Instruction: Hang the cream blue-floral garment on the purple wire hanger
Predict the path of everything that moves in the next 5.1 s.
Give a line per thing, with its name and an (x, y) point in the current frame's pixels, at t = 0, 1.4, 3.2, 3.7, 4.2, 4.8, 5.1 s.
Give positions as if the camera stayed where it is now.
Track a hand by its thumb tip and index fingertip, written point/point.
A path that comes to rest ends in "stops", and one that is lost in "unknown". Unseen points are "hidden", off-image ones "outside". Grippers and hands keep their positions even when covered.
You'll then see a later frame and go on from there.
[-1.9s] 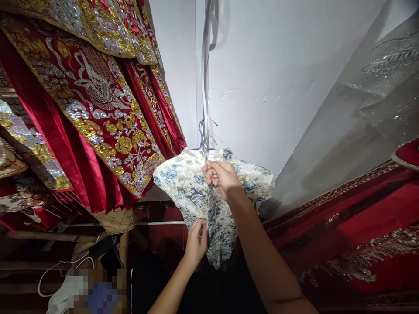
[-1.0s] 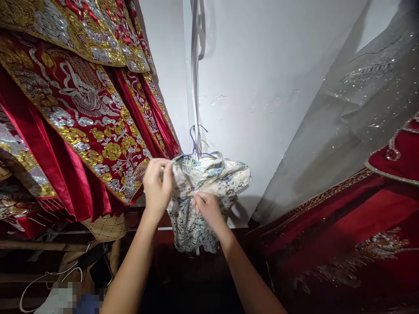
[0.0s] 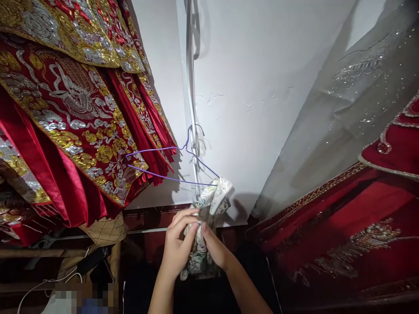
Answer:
cream blue-floral garment: (206, 222) (195, 232) (214, 198) (203, 207) (196, 230) (188, 240) (210, 223)
purple wire hanger: (181, 162) (181, 162) (197, 157) (193, 156) (163, 194) (182, 213) (204, 179)
left hand: (193, 223)/(197, 224) (178, 241)/(176, 251) (161, 173)/(161, 167) (150, 170)/(150, 171) (156, 174)/(155, 188) (180, 160)/(201, 195) (170, 163)/(181, 166)

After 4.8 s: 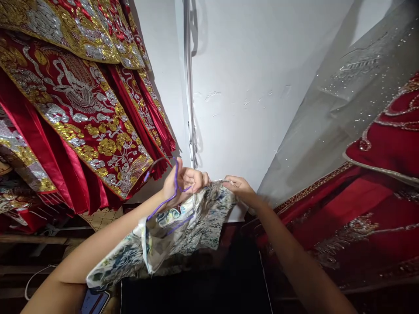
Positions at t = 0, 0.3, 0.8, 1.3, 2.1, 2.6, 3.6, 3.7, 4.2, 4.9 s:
cream blue-floral garment: (180, 229) (202, 215) (196, 190) (204, 197) (189, 201) (187, 200) (196, 197) (196, 197) (191, 193) (198, 204)
purple wire hanger: (174, 202) (197, 173) (194, 141) (194, 160) (193, 152) stops
left hand: (173, 154)/(193, 188) (165, 157)/(176, 161) (165, 183)/(162, 175) (177, 213)/(175, 205) (178, 224)/(175, 213) (180, 226)/(179, 215) (196, 226)/(197, 229) (195, 217)/(197, 217) (183, 166)/(186, 166) (165, 210)/(166, 210)
right hand: (223, 185)/(224, 187) (262, 168)/(258, 169) (245, 157)/(239, 160) (251, 183)/(251, 181) (193, 216)/(194, 223) (194, 218)/(193, 224) (198, 159)/(200, 167) (194, 163)/(196, 171) (193, 178)/(196, 188) (197, 217)/(199, 230)

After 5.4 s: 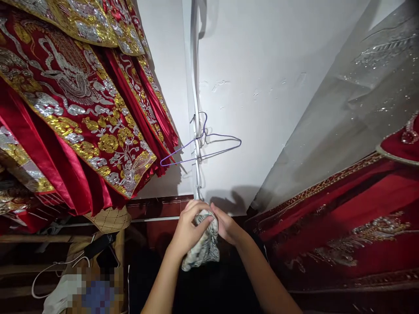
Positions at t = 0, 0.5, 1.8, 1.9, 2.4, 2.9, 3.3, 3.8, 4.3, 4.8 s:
cream blue-floral garment: (204, 240) (197, 218) (203, 211) (205, 210) (219, 209) (221, 202) (222, 190) (193, 252) (197, 195) (212, 202)
purple wire hanger: (202, 146) (202, 146) (213, 156) (214, 155) (213, 159) (206, 154) (230, 127) (188, 214) (178, 136) (200, 156)
left hand: (214, 220)/(213, 208) (178, 224)/(174, 232) (173, 160)/(178, 161) (173, 160)/(178, 161) (170, 157)/(174, 157) (166, 158)/(166, 157) (174, 141)/(176, 135) (183, 215)/(188, 203) (162, 152)/(155, 135) (171, 186)/(162, 182)
right hand: (209, 208)/(198, 213) (205, 171)/(200, 166) (246, 181)/(253, 158) (249, 181)/(256, 158) (258, 185)/(259, 178) unknown

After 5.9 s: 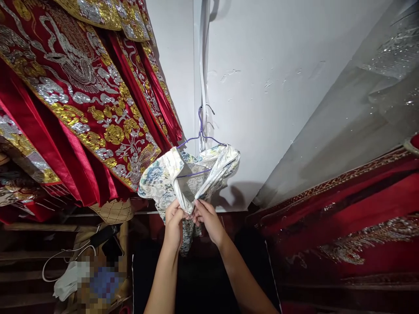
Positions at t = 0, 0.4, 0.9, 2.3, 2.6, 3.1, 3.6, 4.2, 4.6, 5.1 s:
cream blue-floral garment: (189, 188) (201, 188) (213, 189) (215, 203) (214, 233) (202, 214) (197, 201) (215, 197) (216, 197) (220, 185)
purple wire hanger: (200, 151) (200, 151) (200, 151) (200, 151) (200, 151) (200, 151) (217, 151) (209, 147) (206, 144) (207, 132)
left hand: (188, 212)/(190, 210) (204, 214)/(202, 212) (202, 212)/(202, 217) (187, 192)/(189, 199) (219, 200)/(223, 203) (179, 213)/(178, 219) (170, 170)/(175, 167) (169, 156)/(172, 155) (166, 159)/(166, 165) (171, 144)/(171, 132)
right hand: (196, 200)/(194, 210) (198, 207)/(198, 221) (203, 147)/(201, 155) (218, 206)/(221, 220) (222, 199)/(206, 205) (212, 171)/(205, 161) (230, 182)/(227, 183) (256, 161)/(257, 157) unknown

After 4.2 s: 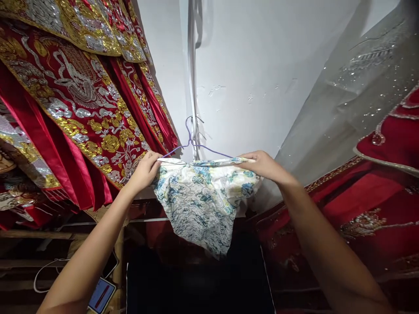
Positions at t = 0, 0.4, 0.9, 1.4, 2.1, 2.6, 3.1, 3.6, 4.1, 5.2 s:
cream blue-floral garment: (203, 199) (205, 200) (206, 187) (201, 198) (195, 210) (197, 196) (203, 181) (201, 190) (196, 193) (187, 200)
purple wire hanger: (198, 153) (195, 150) (193, 140) (172, 149) (207, 168) (184, 153) (209, 133) (203, 140) (190, 150) (195, 155)
left hand: (161, 161)/(165, 160) (159, 164)/(159, 170) (162, 150)/(163, 140) (162, 158)/(163, 159) (185, 156)/(187, 148) (162, 185)/(160, 181) (168, 184)/(169, 174) (162, 195)/(163, 188) (166, 199)/(167, 194) (174, 217)/(170, 212)

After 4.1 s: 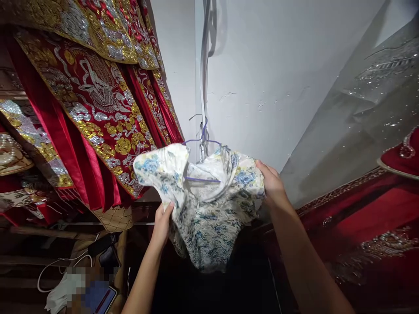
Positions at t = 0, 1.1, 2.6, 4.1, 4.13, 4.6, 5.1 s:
cream blue-floral garment: (204, 199) (193, 205) (198, 192) (200, 215) (199, 214) (211, 209) (213, 208)
purple wire hanger: (202, 155) (206, 161) (206, 161) (206, 161) (206, 161) (223, 163) (216, 160)
left hand: (173, 204)/(174, 198) (180, 223)/(176, 217) (144, 171)/(147, 178) (167, 194)/(166, 198) (167, 190)/(167, 194) (175, 177)/(172, 181) (179, 164)/(185, 162)
right hand: (254, 161)/(250, 165) (207, 225)/(209, 234) (207, 201)/(210, 207) (231, 182)/(229, 183) (232, 182)/(231, 183) (236, 183)/(235, 185) (252, 184)/(256, 168)

